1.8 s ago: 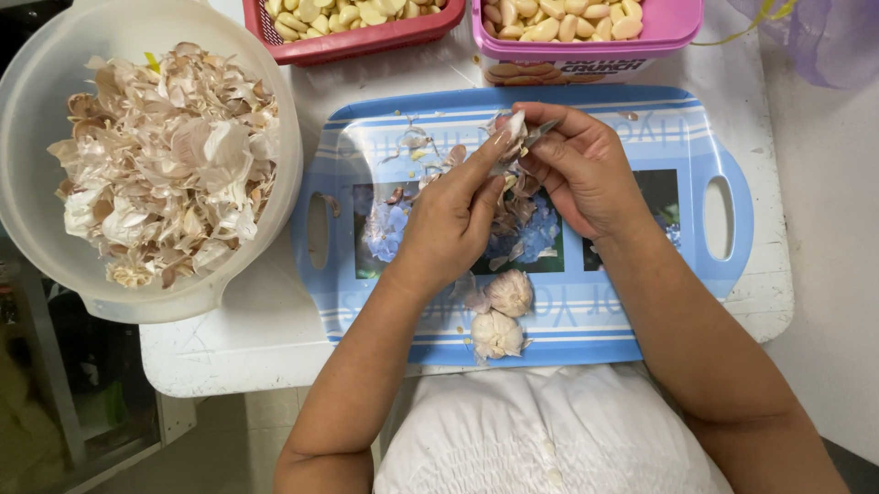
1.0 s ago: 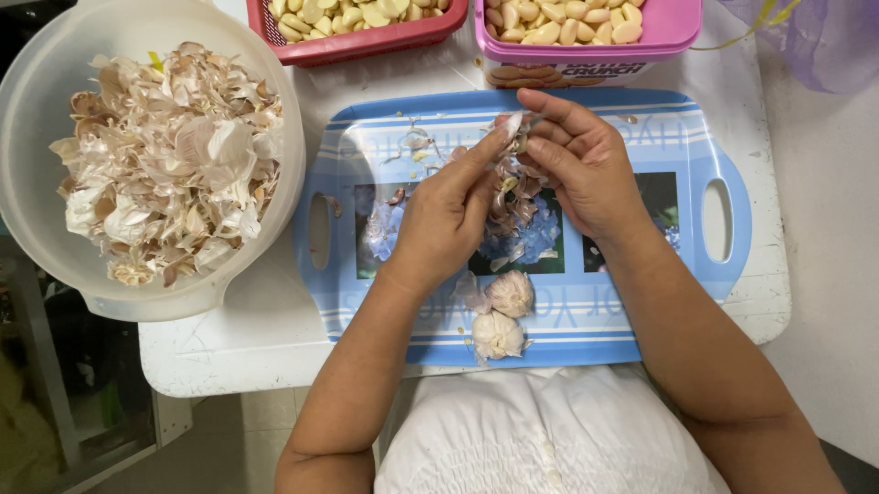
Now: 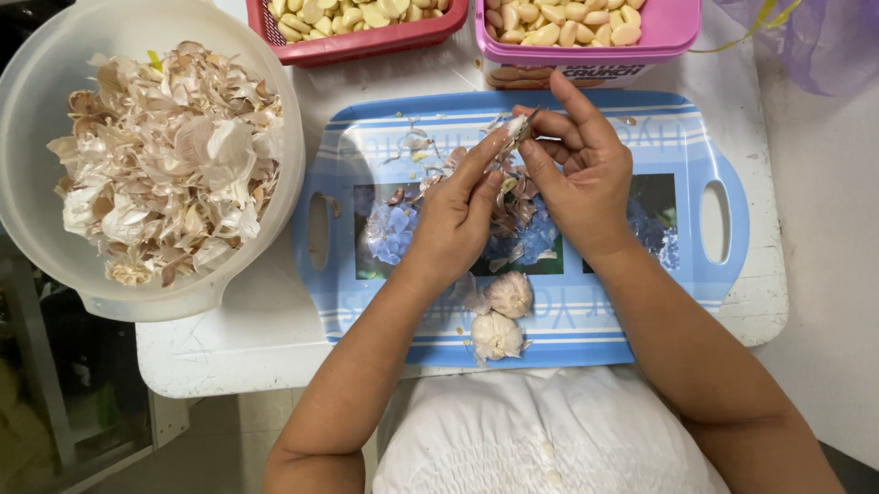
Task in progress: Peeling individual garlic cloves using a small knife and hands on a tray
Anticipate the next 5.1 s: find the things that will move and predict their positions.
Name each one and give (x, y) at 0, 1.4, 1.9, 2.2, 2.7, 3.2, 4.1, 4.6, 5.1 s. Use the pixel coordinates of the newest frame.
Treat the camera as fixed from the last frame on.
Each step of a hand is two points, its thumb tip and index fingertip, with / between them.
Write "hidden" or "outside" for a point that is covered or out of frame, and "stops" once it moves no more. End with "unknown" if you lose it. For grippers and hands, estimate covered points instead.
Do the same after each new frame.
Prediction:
small knife: (505, 148) (488, 149) (515, 148) (518, 139) (464, 115) (455, 120) (457, 170) (473, 153) (433, 130)
left hand: (497, 177)/(505, 130) (486, 172)/(492, 118) (496, 183)/(509, 126) (490, 178)/(506, 131) (454, 154)/(459, 128) (445, 151)/(438, 127) (451, 177)/(442, 150) (451, 193)/(449, 152) (427, 155)/(419, 136)
right hand: (524, 145)/(557, 79) (532, 136)/(559, 68) (527, 142)/(549, 67) (521, 148)/(542, 72) (516, 129)/(510, 87) (435, 87)/(425, 60) outside outside (463, 162)/(468, 162)

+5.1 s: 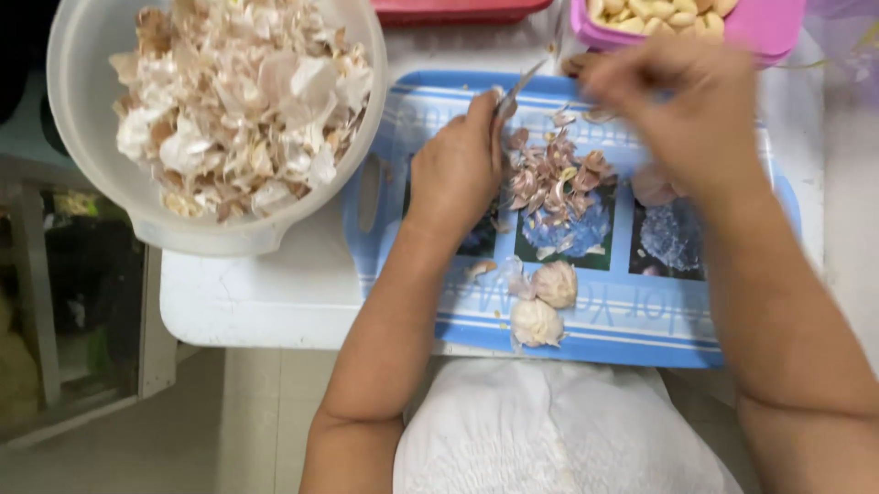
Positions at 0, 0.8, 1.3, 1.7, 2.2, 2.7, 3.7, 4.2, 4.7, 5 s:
small knife: (511, 99) (555, 92) (601, 129) (611, 128) (606, 131) (600, 127) (587, 120) (579, 112) (605, 133) (609, 132)
slender garlic clove: hidden (577, 114) (594, 116) (602, 117) (597, 121) (590, 121) (591, 120) (602, 113) stops
left hand: (502, 124)/(493, 104) (539, 125)/(542, 92) (580, 158)/(589, 112) (585, 154)/(599, 110) (581, 157)/(589, 122) (581, 147)/(587, 116) (565, 143)/(575, 125) (562, 141)/(572, 105) (581, 157)/(593, 114) (582, 159)/(597, 120)
right hand: (551, 131)/(558, 131) (594, 113)/(582, 103) (603, 116)/(592, 108) (596, 122)/(587, 117) (593, 123)/(582, 125) (588, 124)/(578, 126) (591, 125)/(596, 105) (608, 120)/(615, 102) stops

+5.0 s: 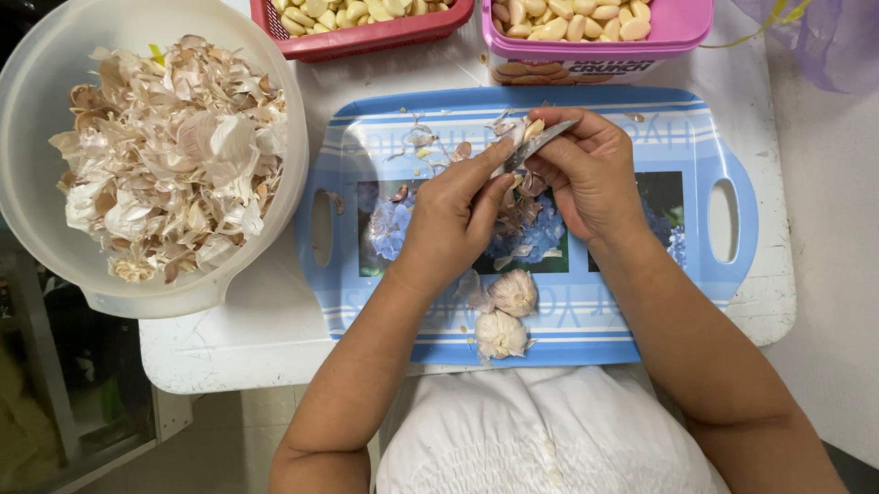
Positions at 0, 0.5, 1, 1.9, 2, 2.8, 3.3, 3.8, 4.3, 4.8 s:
small knife: (527, 150) (512, 138) (477, 116) (521, 148) (521, 148) (479, 118) (515, 148) (516, 150) (486, 132) (512, 153)
left hand: (508, 178)/(514, 139) (494, 167)/(505, 136) (466, 152)/(471, 114) (506, 176)/(513, 131) (505, 175)/(512, 131) (469, 155)/(470, 111) (502, 176)/(508, 125) (507, 180)/(515, 134) (482, 164)/(480, 123) (506, 177)/(503, 123)
right hand: (528, 137)/(534, 112) (529, 142)/(531, 124) (526, 152)/(532, 125) (534, 137)/(536, 111) (532, 135)/(534, 111) (527, 149)/(531, 121) (526, 142)/(556, 81) (525, 146)/(569, 73) (527, 140)/(579, 72) (531, 134)/(562, 80)

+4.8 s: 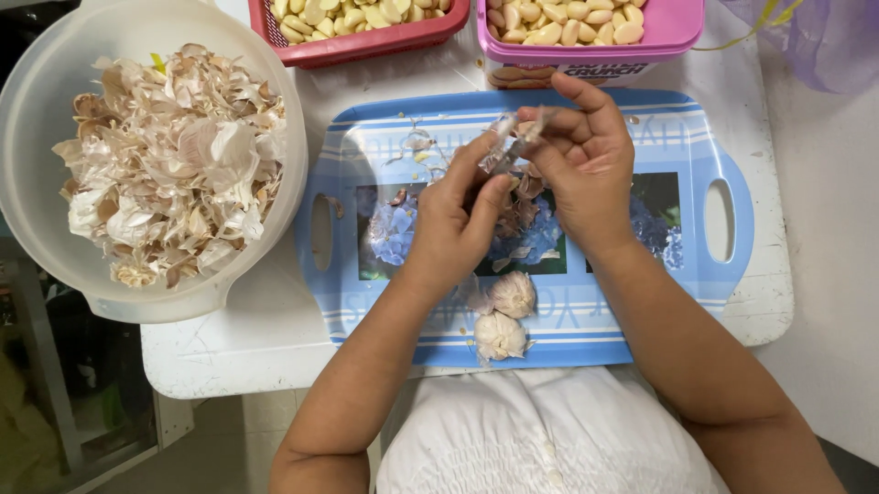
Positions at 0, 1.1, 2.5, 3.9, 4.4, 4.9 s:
small knife: (507, 155) (507, 150) (518, 153) (524, 154) (522, 153) (463, 115)
left hand: (502, 179)/(498, 126) (503, 178)/(504, 134) (505, 186)/(508, 136) (504, 186)/(507, 131) (507, 184)/(517, 136) (459, 156)/(452, 112)
right hand: (526, 137)/(555, 84) (525, 136)/(557, 84) (529, 131)/(560, 82) (540, 126)/(556, 76) (533, 136)/(542, 85) (522, 143)/(522, 93)

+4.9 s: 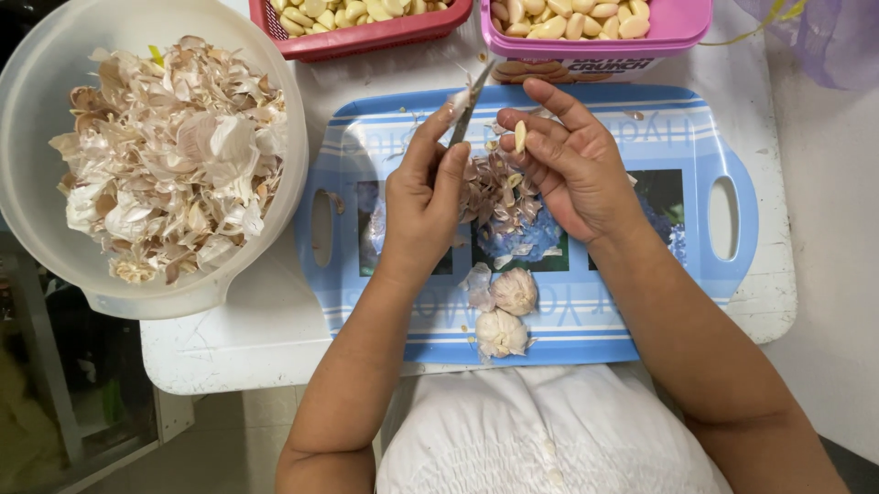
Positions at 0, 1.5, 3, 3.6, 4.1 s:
small knife: (467, 111) (505, 146) (476, 128) (455, 123) (368, 106)
handful of pinkish garlic skins: (497, 192) (497, 192) (497, 192) (497, 192) (443, 203)
pink garlic bulb: hidden hidden (596, 182) (589, 167) (607, 164)
left hand: (463, 153)/(456, 108) (494, 172)/(494, 121) (467, 162)/(469, 118) (446, 157)/(431, 109) (375, 145)/(337, 98)
right hand: (526, 140)/(527, 89) (532, 135)/(551, 80) (580, 209)/(578, 160) (572, 176)/(562, 131) (436, 265)/(414, 181)

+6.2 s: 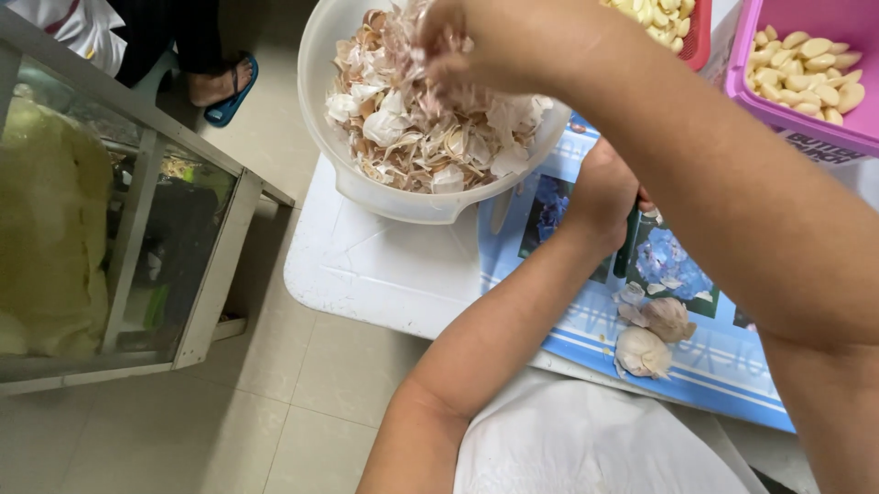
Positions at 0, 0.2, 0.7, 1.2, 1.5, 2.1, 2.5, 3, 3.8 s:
small knife: hidden (663, 99) (678, 98) (668, 116) (689, 135) (734, 174) (736, 198) (726, 216) (770, 213)
handful of pinkish garlic skins: (429, 69) (398, 62) stops
pink garlic bulb: (784, 229) (784, 229) (784, 229) (784, 229) (784, 229) (784, 229) (775, 194) (777, 204) (809, 204)
left hand: (623, 134)/(627, 127) (625, 127)/(629, 119) (628, 127)/(630, 117) (646, 115)/(648, 99) (661, 121)/(664, 104) (719, 195)/(723, 162) (710, 220)/(726, 192) (693, 231)/(724, 211) (737, 235)/(768, 207)
right hand: (430, 94)/(420, 71) (436, 115)/(426, 114) (456, 62)/(449, 61) (467, 91)/(438, 79) (561, 128)/(570, 123) (778, 264)/(825, 213) (754, 211)/(783, 160) (754, 221)/(784, 175) (777, 220)/(808, 180)

